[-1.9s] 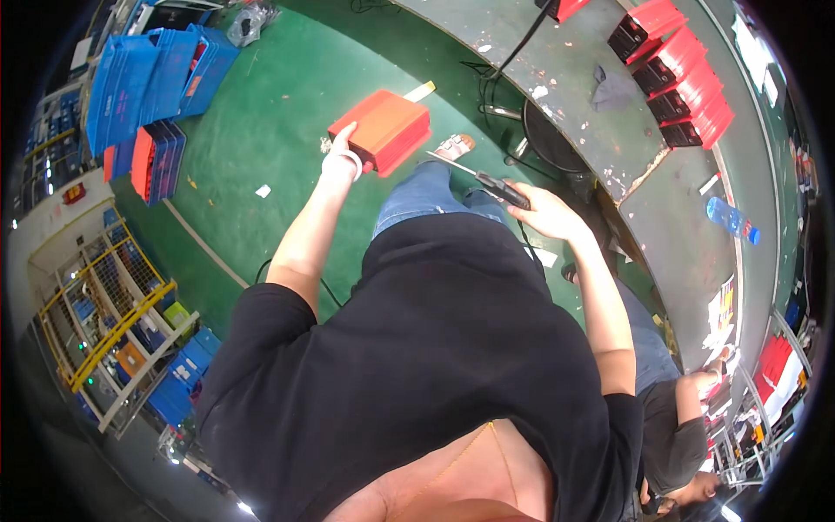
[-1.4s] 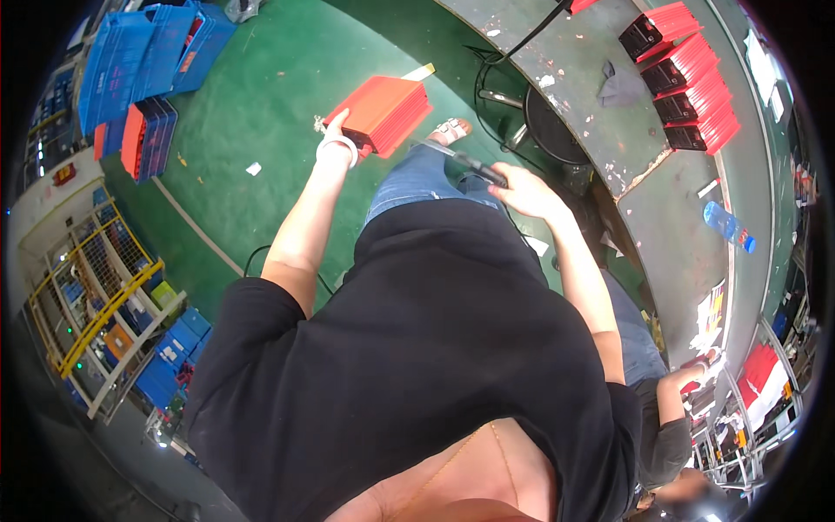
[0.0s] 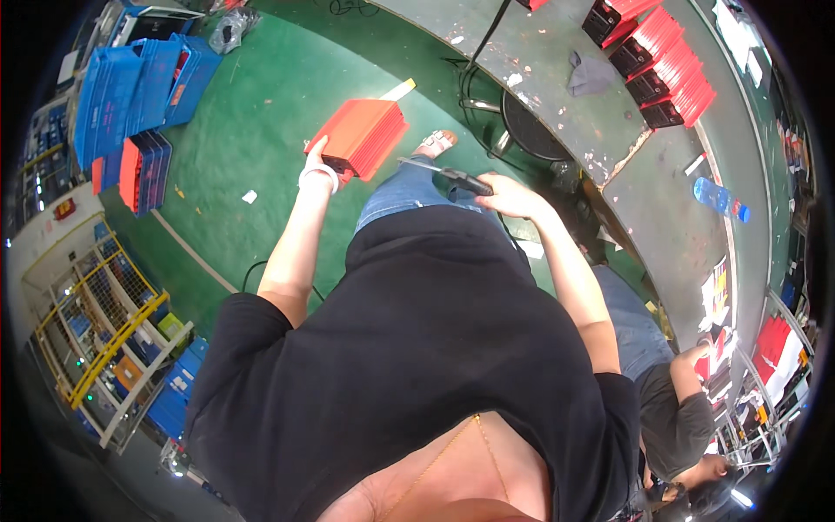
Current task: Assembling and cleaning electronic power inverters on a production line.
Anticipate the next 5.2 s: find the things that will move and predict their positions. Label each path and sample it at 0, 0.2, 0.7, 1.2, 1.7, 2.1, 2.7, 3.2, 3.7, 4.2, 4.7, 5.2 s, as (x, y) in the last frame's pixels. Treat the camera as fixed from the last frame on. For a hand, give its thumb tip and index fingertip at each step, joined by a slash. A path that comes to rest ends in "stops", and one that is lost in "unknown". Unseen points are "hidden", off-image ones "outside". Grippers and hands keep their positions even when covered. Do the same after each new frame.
red power inverter: (357, 137) (363, 137) (367, 152) (458, 141) (478, 125) (526, 89) (590, 81) (608, 71) (619, 77) (642, 90) (640, 123) (649, 115)
black air blow gun: (463, 180) (469, 176) (642, 200) (677, 197) stops
gray cloth: (590, 74) (590, 74) (590, 74) (590, 74) (604, 79) (600, 107) (661, 152) (616, 129) (585, 152) (586, 160) (694, 156) (650, 150)
left hand: (325, 133)/(333, 138) (332, 134)/(338, 139) (327, 147)/(339, 148) (406, 138)/(430, 139) (423, 120)/(443, 121) (485, 70)/(489, 70) (552, 45)/(557, 55) (570, 35)/(573, 44) (589, 44)/(588, 52) (613, 62)/(610, 62) (632, 114)/(614, 77) (632, 94)/(621, 67)
right hand: (479, 195)/(484, 189) (475, 197)/(478, 188) (626, 206)/(615, 195) (624, 110)/(635, 114) (602, 94)/(607, 89) (598, 126)/(599, 119) (653, 176)/(657, 160) (607, 148)/(616, 157) (586, 170)/(594, 171) (588, 175)/(599, 170) (690, 165)/(699, 157) (642, 169)/(650, 164)

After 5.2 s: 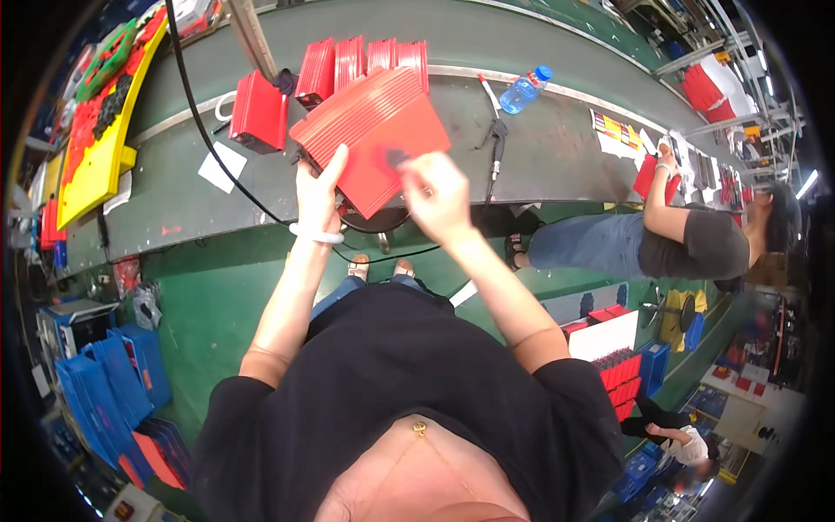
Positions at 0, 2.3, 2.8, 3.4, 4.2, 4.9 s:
red power inverter: (373, 138) (430, 205) (431, 208) (433, 211) (437, 203) (420, 216)
gray cloth: (394, 159) hidden hidden hidden hidden (509, 177)
left hand: (342, 148)/(329, 136) (384, 182)/(399, 188) (381, 187)/(398, 194) (381, 189)/(400, 199) (393, 179)/(404, 179) (392, 246)/(380, 177)
right hand: (408, 175)/(405, 166) (474, 201)/(468, 190) (477, 203)/(470, 194) (474, 202)/(469, 192) (488, 203)/(479, 193) (504, 180)/(510, 163)

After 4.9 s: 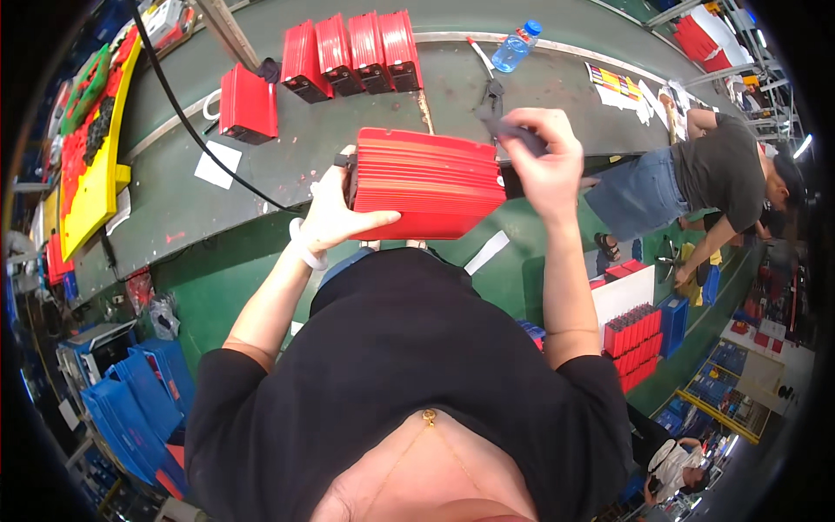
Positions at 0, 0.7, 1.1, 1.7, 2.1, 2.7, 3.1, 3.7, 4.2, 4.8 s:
red power inverter: (424, 183) (418, 214) (419, 208) (433, 213) (423, 211) (438, 215) (433, 210) (452, 219) (445, 217) (436, 187)
gray cloth: (511, 132) (409, 161) (536, 204) (496, 187) (481, 193) (416, 145) (477, 196) (441, 93) (456, 178) (509, 155)
left hand: (398, 217)/(378, 148) (398, 231)/(385, 168) (389, 233)/(383, 167) (397, 233)/(402, 172) (394, 234)/(391, 170) (409, 232)/(407, 166) (407, 233)/(401, 166) (413, 254)/(422, 183) (413, 251)/(418, 176) (414, 218)/(417, 148)
right hand: (507, 136)/(510, 118) (436, 169)/(424, 163) (540, 205)/(537, 200) (500, 199)/(500, 187) (495, 199)/(491, 186) (434, 135)/(430, 123) (494, 193)/(489, 183) (457, 90)/(461, 80) (479, 195)/(471, 196) (509, 139)/(500, 127)

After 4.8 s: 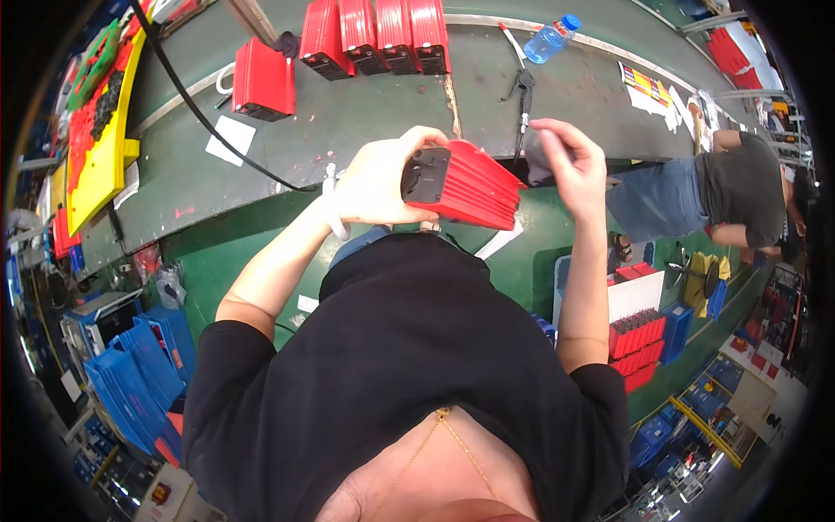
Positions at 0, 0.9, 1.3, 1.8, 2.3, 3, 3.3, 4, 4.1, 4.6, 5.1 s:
red power inverter: (459, 184) (423, 181) (424, 174) (438, 168) (464, 179) (470, 202) (488, 195) (579, 223) (584, 223) (583, 209) (612, 163)
gray cloth: (538, 157) (474, 180) (486, 182) (484, 186) hidden hidden hidden (603, 264) (606, 264) (609, 248) (575, 238)
left hand: (434, 214)/(442, 141) (422, 190)/(452, 115) (425, 185)/(447, 105) (434, 189)/(464, 100) (417, 213)/(420, 95) (422, 214)/(437, 141) (452, 208)/(460, 137) (581, 207)/(577, 164) (586, 206)/(583, 167) (593, 173)/(586, 151) (608, 132)/(597, 115)
right hand: (539, 139)/(531, 126) (451, 182)/(448, 155) (457, 195)/(466, 122) (443, 204)/(467, 142) (480, 229)/(525, 172) (479, 247)/(528, 195) (501, 239)/(549, 189) (607, 227)/(618, 199) (612, 228)/(620, 201) (628, 210)/(628, 196) (606, 225)/(585, 219)

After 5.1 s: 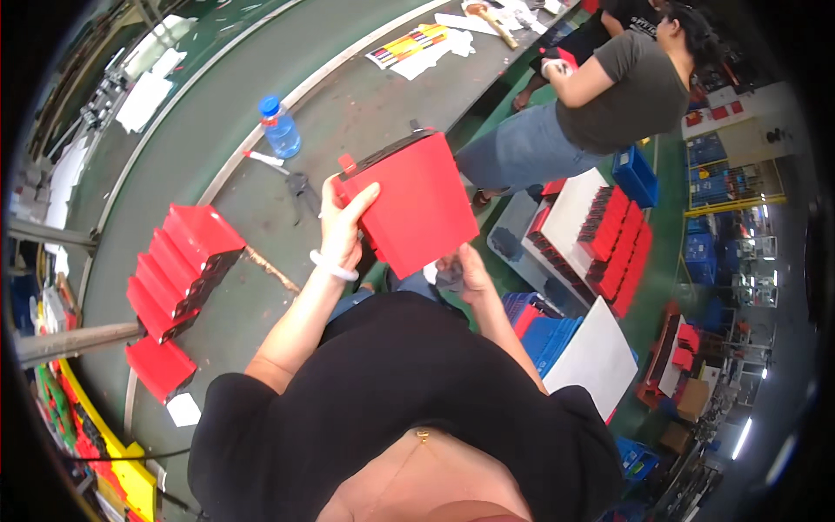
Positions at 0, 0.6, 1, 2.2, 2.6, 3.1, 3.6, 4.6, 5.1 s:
red power inverter: (407, 202) (399, 140) (399, 85) (373, 97) (368, 94) (359, 92) (358, 97) (407, 116) (404, 116)
gray cloth: (449, 277) (438, 200) hidden hidden hidden hidden hidden hidden hidden
left hand: (373, 186)/(356, 173) (395, 129)/(368, 116) (399, 97)/(370, 81) (375, 109)/(345, 100) (368, 104)/(339, 95) (347, 92)/(324, 88) (345, 93)/(331, 97) (365, 127)/(397, 123) (362, 124)/(391, 119)
right hand: (464, 240)/(446, 247) (422, 173)/(416, 178) (441, 202)/(440, 202) (396, 118)/(388, 86) (389, 126)/(383, 93) (421, 186)/(418, 182) (429, 189)/(426, 186) (428, 129)/(431, 130) (427, 132)/(424, 130)

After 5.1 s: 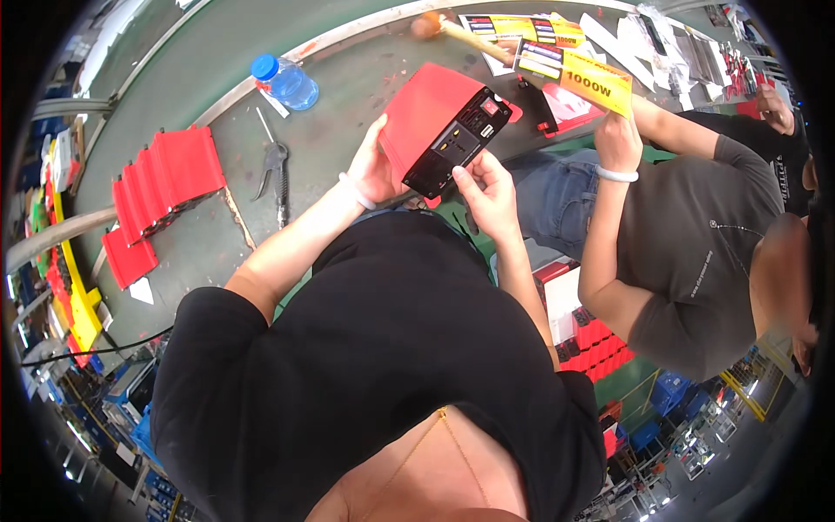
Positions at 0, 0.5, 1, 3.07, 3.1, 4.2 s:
red power inverter: (444, 130) (439, 127) (432, 131) (393, 114) (394, 116) (389, 92)
orange mallet with wooden handle: (459, 34) (459, 34) (459, 34) (459, 34) (459, 34) (438, 58)
left hand: (389, 113)/(432, 121) (376, 107)/(419, 114) (374, 111)/(413, 115) (332, 108)/(352, 103) (332, 109)/(351, 104) (376, 122)/(342, 89)
right hand: (454, 171)/(454, 165) (446, 174)/(445, 163) (496, 125)/(485, 121) (470, 124)/(488, 112) (476, 121)/(487, 112) (459, 96)/(470, 83)

